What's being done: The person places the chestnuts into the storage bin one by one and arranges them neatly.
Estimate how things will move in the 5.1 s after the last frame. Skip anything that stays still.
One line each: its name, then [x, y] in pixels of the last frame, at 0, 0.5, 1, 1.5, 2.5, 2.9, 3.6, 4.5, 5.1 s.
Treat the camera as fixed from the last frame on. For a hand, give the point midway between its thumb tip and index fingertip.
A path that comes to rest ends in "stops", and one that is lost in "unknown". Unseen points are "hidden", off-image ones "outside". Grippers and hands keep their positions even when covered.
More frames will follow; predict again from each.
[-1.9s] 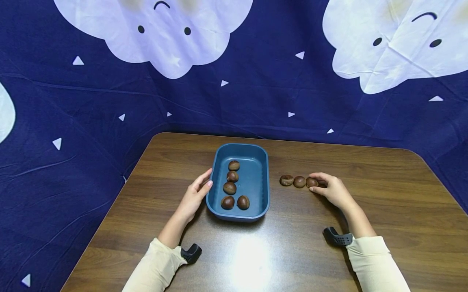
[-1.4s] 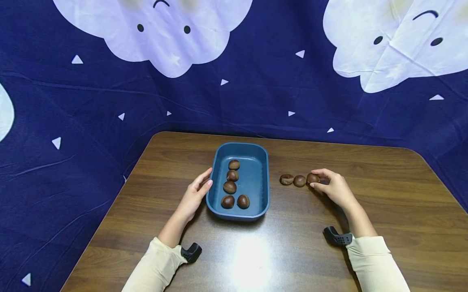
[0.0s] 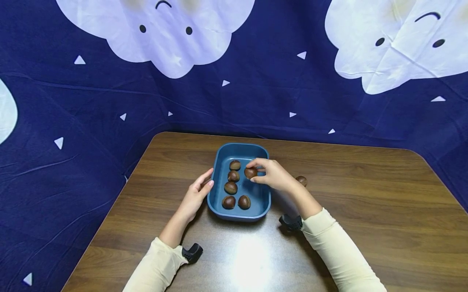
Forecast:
round brown chestnut: [251, 173] [242, 181] [243, 187] stops
round brown chestnut: [301, 181] [301, 181] [301, 181] [301, 181] [301, 181] [301, 181] [301, 182] [302, 177] [285, 165]
right hand: [250, 174] [240, 182] [243, 189] [241, 189] [266, 170] [292, 172] [299, 181] [300, 176] [283, 165]

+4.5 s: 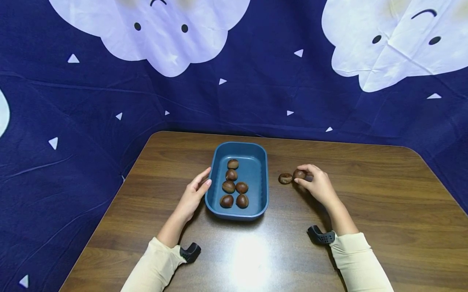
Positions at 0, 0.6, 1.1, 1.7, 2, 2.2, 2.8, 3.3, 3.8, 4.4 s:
round brown chestnut: [299, 175] [282, 164] [256, 164] [242, 170] [242, 174] stops
right hand: [298, 174] [280, 163] [253, 165] [239, 172] [239, 176] [239, 177] [236, 170] [248, 161] [277, 164] [284, 177]

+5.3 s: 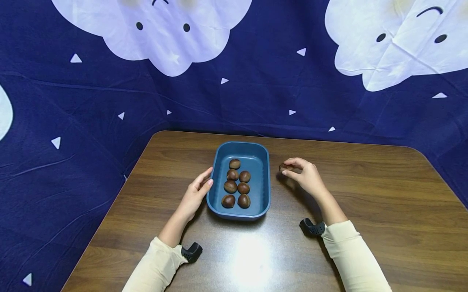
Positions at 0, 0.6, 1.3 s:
brown chestnut with tan patch: [286, 169] [267, 157] hidden
right hand: [284, 168] [264, 157] unknown

